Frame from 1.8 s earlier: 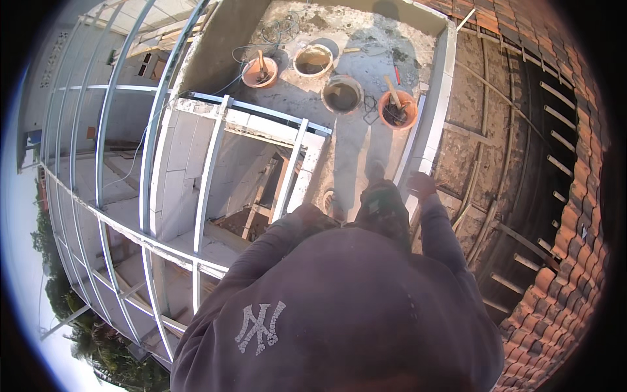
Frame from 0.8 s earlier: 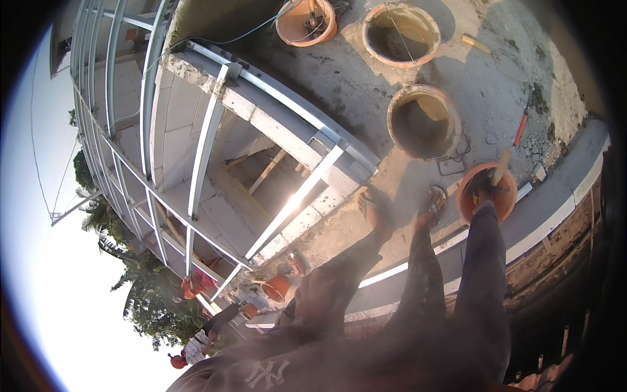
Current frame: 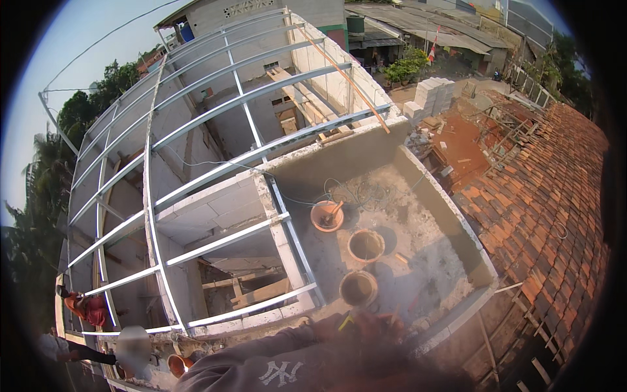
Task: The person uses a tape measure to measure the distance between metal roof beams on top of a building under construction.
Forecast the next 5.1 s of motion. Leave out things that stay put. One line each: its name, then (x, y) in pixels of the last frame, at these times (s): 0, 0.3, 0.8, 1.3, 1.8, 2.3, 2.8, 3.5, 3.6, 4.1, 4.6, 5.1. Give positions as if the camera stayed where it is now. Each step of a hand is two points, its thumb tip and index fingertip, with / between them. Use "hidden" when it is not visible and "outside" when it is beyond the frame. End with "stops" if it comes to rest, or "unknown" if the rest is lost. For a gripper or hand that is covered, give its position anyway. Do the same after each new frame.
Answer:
yellow tape measure: (345, 323) (365, 332) (379, 331) (375, 276) (349, 197) (385, 168) (387, 127) (372, 120) (364, 122) (347, 113) (343, 94) (346, 98)
left hand: (351, 337)/(348, 318) (353, 346)/(366, 333) (374, 332)/(373, 328) (378, 281)/(378, 284) (351, 209)/(351, 216) (345, 185)/(345, 190) (384, 123)/(385, 127) (366, 116)/(368, 119) (359, 119)/(362, 121) (348, 124)/(348, 125) (335, 113)/(338, 115) (341, 99)/(342, 101)
right hand: (357, 314)/(355, 317) (371, 321)/(366, 323) (576, 319)/(574, 312) (489, 233)/(477, 227) (441, 148)/(434, 153) (483, 141)/(478, 142) (390, 106)/(388, 111) (369, 107)/(366, 111) (361, 109)/(359, 113) (332, 79)/(333, 82) (318, 41)/(316, 41) (336, 81)/(334, 81)

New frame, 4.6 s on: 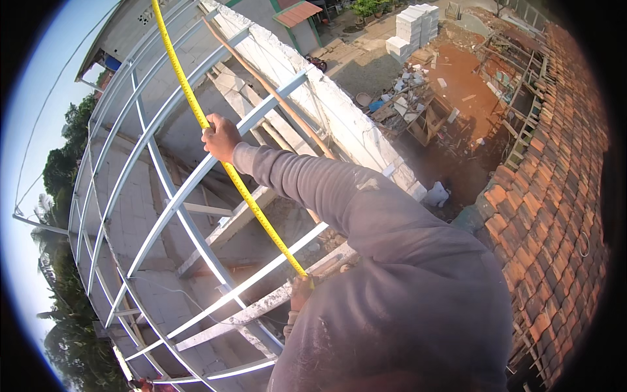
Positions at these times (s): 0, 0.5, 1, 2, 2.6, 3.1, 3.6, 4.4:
yellow tape measure: (307, 280) (315, 270) (309, 272) (292, 295) (226, 240) (249, 263) (268, 297) (278, 262)
left hand: (304, 279)/(310, 278) (306, 262)/(310, 254) (310, 276)/(308, 264) (303, 279)/(310, 278) (216, 223)/(223, 223) (242, 241)/(250, 241) (277, 273)/(284, 274) (268, 245)/(274, 246)
right hand: (205, 130)/(205, 124) (285, 236)/(282, 232) (277, 242)/(277, 242) (152, 128)/(150, 123) (185, 197)/(181, 194) (156, 165)/(153, 160) (132, 121)/(129, 119) (179, 141)/(183, 137)

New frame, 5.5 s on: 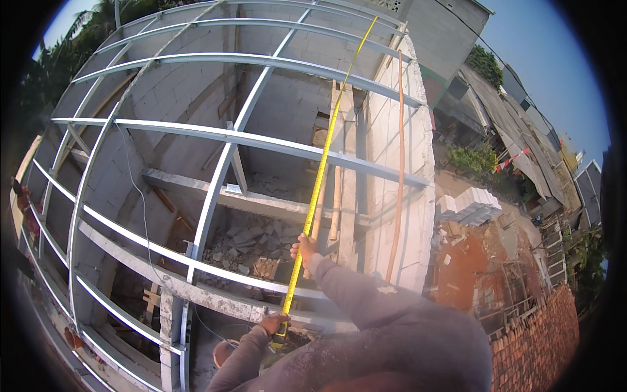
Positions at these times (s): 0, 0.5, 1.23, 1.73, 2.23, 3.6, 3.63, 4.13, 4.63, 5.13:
yellow tape measure: (280, 334) (294, 329) (301, 325) (312, 311) (321, 287) (333, 280) (333, 279) (338, 303) (306, 324) (319, 293)
left hand: (285, 320)/(289, 319) (301, 314)/(303, 317) (303, 310)/(307, 315) (316, 294)/(317, 296) (322, 270)/(324, 273) (334, 261)/(336, 263) (336, 261)/(338, 264) (341, 285)/(344, 287) (311, 307)/(312, 308) (322, 278)/(324, 281)
right hand: (302, 234)/(298, 238) (329, 234)/(324, 234) (331, 227)/(326, 228) (336, 218)/(332, 217) (340, 213)/(339, 207) (346, 215)/(345, 213) (348, 215)/(348, 212) (350, 235)/(348, 230) (326, 254)/(324, 251) (335, 230)/(333, 227)

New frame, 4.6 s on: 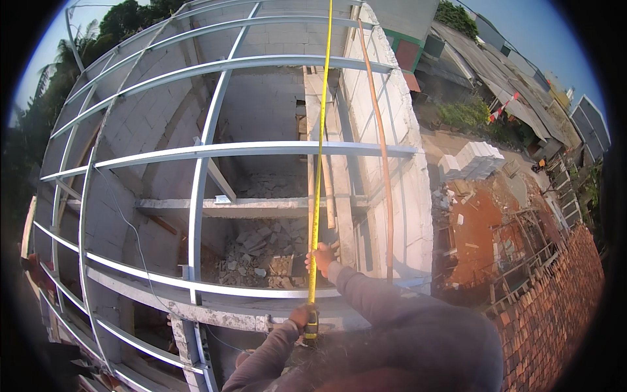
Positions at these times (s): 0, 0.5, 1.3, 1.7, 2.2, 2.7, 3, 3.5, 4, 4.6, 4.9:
yellow tape measure: (311, 326) (318, 292) (323, 270) (329, 280) (328, 277) (336, 276) (347, 276) (371, 291) (389, 314) (402, 338) (423, 344)
left hand: (313, 307)/(315, 307) (319, 275)/(322, 277) (320, 252)/(324, 255) (327, 261)/(330, 265) (326, 263)/(328, 262) (332, 266)/(330, 262) (337, 243)/(337, 245) (368, 246)/(367, 246) (383, 253)/(382, 253) (387, 268)/(387, 269) (393, 266)/(392, 264)
right hand: (314, 251)/(311, 248) (319, 223)/(317, 220) (321, 212)/(320, 209) (327, 217)/(323, 218) (326, 233)/(326, 235) (339, 253)/(336, 249) (349, 257)/(341, 259) (372, 274)/(365, 275) (393, 298)/(383, 298) (401, 320)/(395, 318) (421, 329)/(413, 327)

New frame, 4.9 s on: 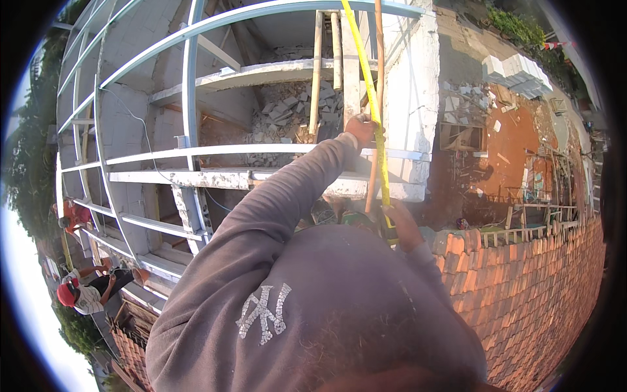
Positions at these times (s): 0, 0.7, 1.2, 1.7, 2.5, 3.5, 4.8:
yellow tape measure: (391, 230) (403, 213) (406, 221) (411, 224) (404, 231) (408, 247) (399, 201)
left hand: (372, 124)/(373, 122) (398, 100)/(399, 99) (392, 108)/(392, 107) (406, 91)/(407, 91) (389, 97)/(390, 95) (386, 115)/(387, 114) (393, 136)/(382, 126)
right hand: (387, 208)/(382, 203) (402, 202)/(398, 195) (404, 214)/(403, 210) (409, 216)/(407, 211) (403, 228)/(401, 222) (405, 260)/(403, 251) (400, 194)/(391, 185)

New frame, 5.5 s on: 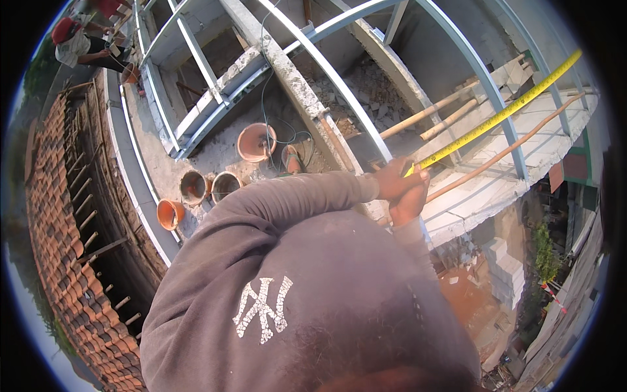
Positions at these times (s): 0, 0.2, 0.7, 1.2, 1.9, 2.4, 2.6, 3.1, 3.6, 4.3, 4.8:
yellow tape measure: (409, 172) (394, 158) (343, 114) (302, 78) (256, 76) (267, 38) (282, 23) (309, 3) (335, 3) (319, 13) (306, 17)
left hand: (423, 178)/(410, 161) (407, 160)/(396, 150) (347, 112)/(345, 104) (303, 78)/(307, 73) (265, 72)/(270, 72) (279, 44)/(283, 48) (296, 27)/(300, 31) (324, 6)/(326, 10) outside/(346, 2) (331, 14)/(334, 17) (319, 32)/(321, 33)
right hand: (422, 170)/(416, 163) (408, 156)/(401, 151) (356, 108)/(352, 108) (322, 65)/(321, 69) (364, 0)/(363, 4) outside outside outside outside outside outside

